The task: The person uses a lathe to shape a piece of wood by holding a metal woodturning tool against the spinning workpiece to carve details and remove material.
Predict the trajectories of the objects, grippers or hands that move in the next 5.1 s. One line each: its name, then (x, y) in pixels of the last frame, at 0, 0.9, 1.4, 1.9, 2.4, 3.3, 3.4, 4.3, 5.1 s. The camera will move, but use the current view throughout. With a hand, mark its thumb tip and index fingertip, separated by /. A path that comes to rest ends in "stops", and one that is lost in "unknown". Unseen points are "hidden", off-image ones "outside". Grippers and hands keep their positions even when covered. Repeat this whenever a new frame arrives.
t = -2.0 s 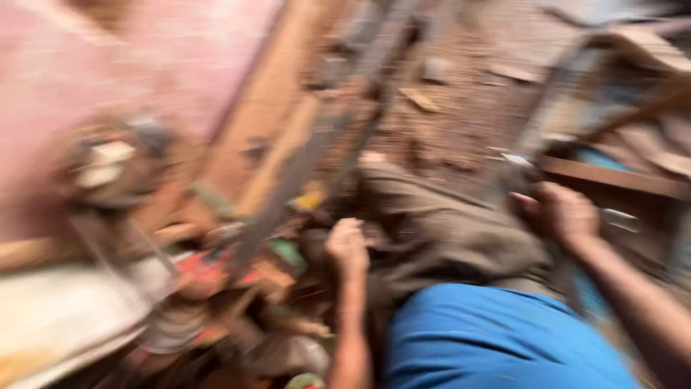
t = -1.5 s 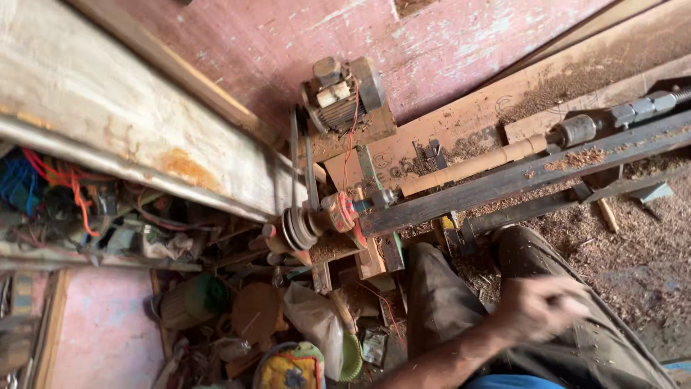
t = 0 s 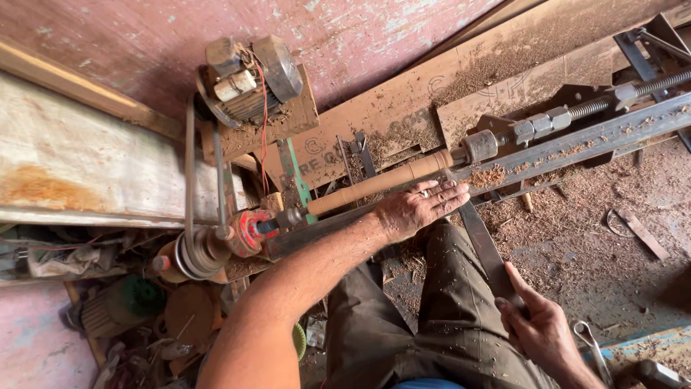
long flat metal turning chisel: (488, 255) (511, 245) (512, 242) (483, 254) (455, 258) (478, 257) (482, 249) (490, 243) (503, 233)
left hand: (430, 206)/(467, 195) (435, 203)/(469, 192) (435, 204)/(466, 191) (426, 199)/(459, 191) (428, 198)/(461, 189) (414, 212)/(452, 192) (415, 215)/(451, 190) (413, 220)/(450, 194) (413, 222)/(450, 195)
right hand: (497, 303)/(508, 268) (537, 288)/(535, 256) (537, 281)/(533, 246) (494, 298)/(502, 263) (454, 306)/(471, 273) (493, 305)/(494, 266) (500, 299)/(496, 259) (513, 284)/(502, 248) (521, 266)/(498, 224)

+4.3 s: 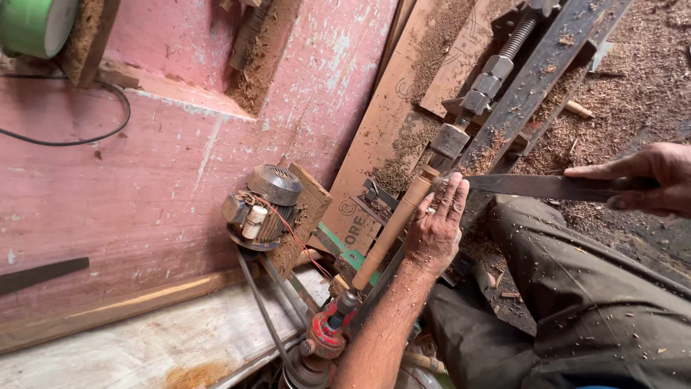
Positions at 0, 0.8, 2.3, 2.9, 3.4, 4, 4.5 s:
long flat metal turning chisel: (551, 187) (551, 175) (518, 232) (496, 250) (496, 249) (527, 222) (549, 193)
right hand: (609, 214)/(569, 183) (587, 202)/(534, 174) (571, 286)/(556, 245) (519, 305)/(520, 262) (519, 304)/(518, 257) (590, 274)/(564, 228) (617, 223)/(584, 191)

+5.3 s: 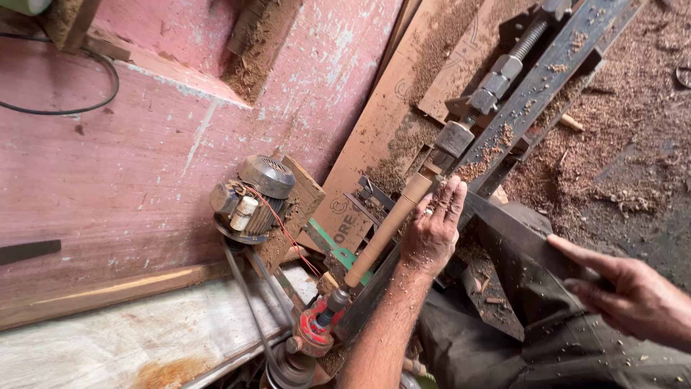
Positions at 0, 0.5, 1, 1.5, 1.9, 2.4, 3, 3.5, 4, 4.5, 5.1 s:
long flat metal turning chisel: (520, 238) (542, 199) (526, 233) (520, 236) (444, 311) (435, 312) (424, 325) (424, 322) (441, 297) (455, 283) (463, 272)
left hand: (446, 220)/(459, 183) (445, 221)/(456, 181) (448, 215)/(459, 179) (436, 206)/(448, 188) (379, 287)/(387, 271) (380, 282)/(386, 266) (380, 280)/(386, 264) (379, 280)/(384, 262) (380, 276)/(387, 258) stops
right hand: (570, 293)/(555, 252) (604, 229)/(566, 197) (581, 285)/(568, 247) (564, 281)/(548, 232) (479, 351)/(460, 299) (469, 362)/(460, 306) (439, 380)/(443, 322) (441, 376)/(442, 317) (485, 344)/(464, 288) (503, 318)/(469, 266) (508, 293)/(476, 250)

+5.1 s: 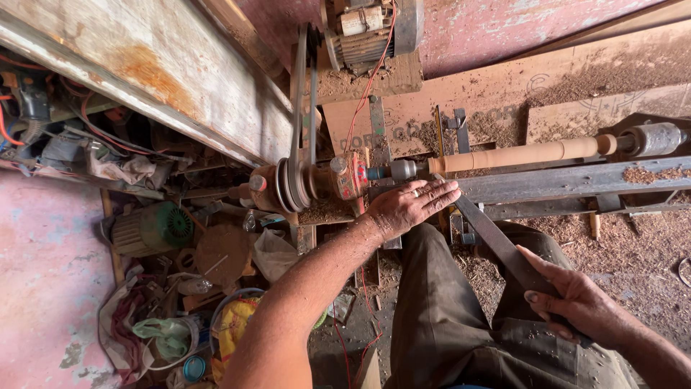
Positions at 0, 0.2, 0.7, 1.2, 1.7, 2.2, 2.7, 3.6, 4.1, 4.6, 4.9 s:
long flat metal turning chisel: (507, 254) (501, 253) (464, 264) (440, 262) (423, 261) (413, 263) (410, 263) (476, 260) (473, 263) (432, 263) (422, 265)
left hand: (426, 201)/(459, 191) (428, 203)/(458, 191) (428, 207)/(453, 193) (424, 203)/(451, 193) (422, 205)/(450, 192) (419, 205)/(447, 192) (416, 205)/(448, 190) (411, 203)/(443, 186) stops
right hand: (528, 295)/(522, 249) (519, 303)/(518, 252) (463, 317)/(479, 272) (426, 312)/(452, 271) (399, 303)/(403, 298) (388, 298)/(391, 295) (382, 298)/(386, 296) (485, 309)/(484, 280) (479, 313)/(475, 278) (419, 309)/(421, 300) (405, 307)/(407, 300)

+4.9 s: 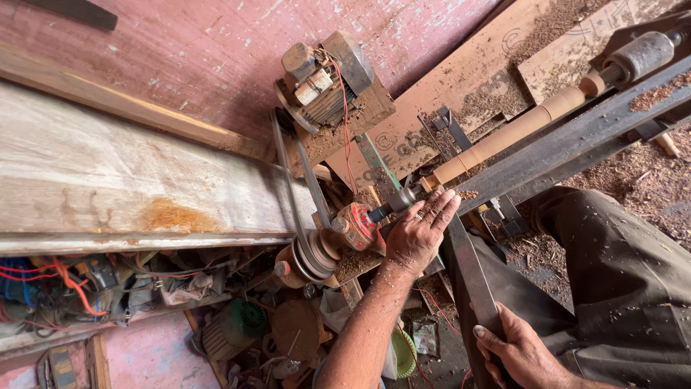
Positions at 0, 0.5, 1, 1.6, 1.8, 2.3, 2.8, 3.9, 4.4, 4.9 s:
long flat metal turning chisel: (473, 276) (511, 263) (528, 249) (482, 276) (471, 277) (459, 275) (455, 277) (474, 280) (521, 255) (548, 263)
left hand: (439, 223)/(456, 195) (437, 223)/(453, 196) (435, 220)/(451, 194) (436, 225)/(451, 195) (437, 224)/(451, 196) (437, 222)/(453, 197) (435, 226)/(453, 197) (436, 224)/(453, 198) (434, 221)/(452, 195) (471, 211)/(502, 200)
right hand: (474, 324)/(476, 315) (542, 317)/(539, 297) (575, 298)/(551, 266) (489, 323)/(502, 324) (473, 327)/(476, 326) (458, 326)/(453, 324) (446, 326)/(442, 324) (483, 330)/(483, 324) (555, 302)/(534, 261) (565, 318)/(567, 257)

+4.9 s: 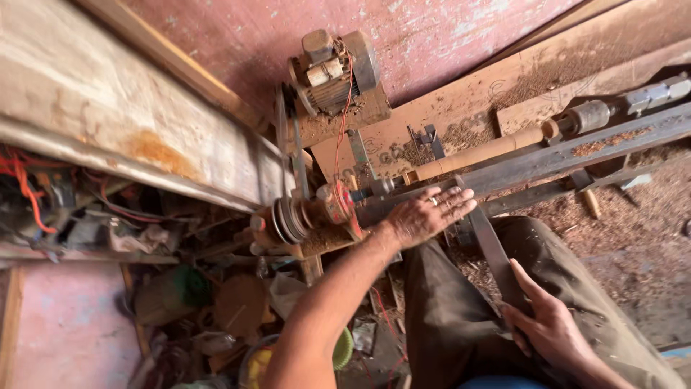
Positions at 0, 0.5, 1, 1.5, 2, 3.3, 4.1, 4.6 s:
left hand: (442, 207)/(470, 201) (447, 207)/(471, 191) (448, 205)/(473, 190) (452, 204)/(477, 189) (451, 201)/(476, 186) (449, 198)/(476, 187) (448, 202)/(470, 185) (447, 202)/(469, 184)
right hand: (501, 307)/(512, 258) (505, 299)/(515, 253) (510, 300)/(517, 259) (512, 298)/(519, 253) (505, 299)/(515, 260) (515, 302)/(522, 259) (493, 298)/(505, 257) (492, 299)/(503, 261)

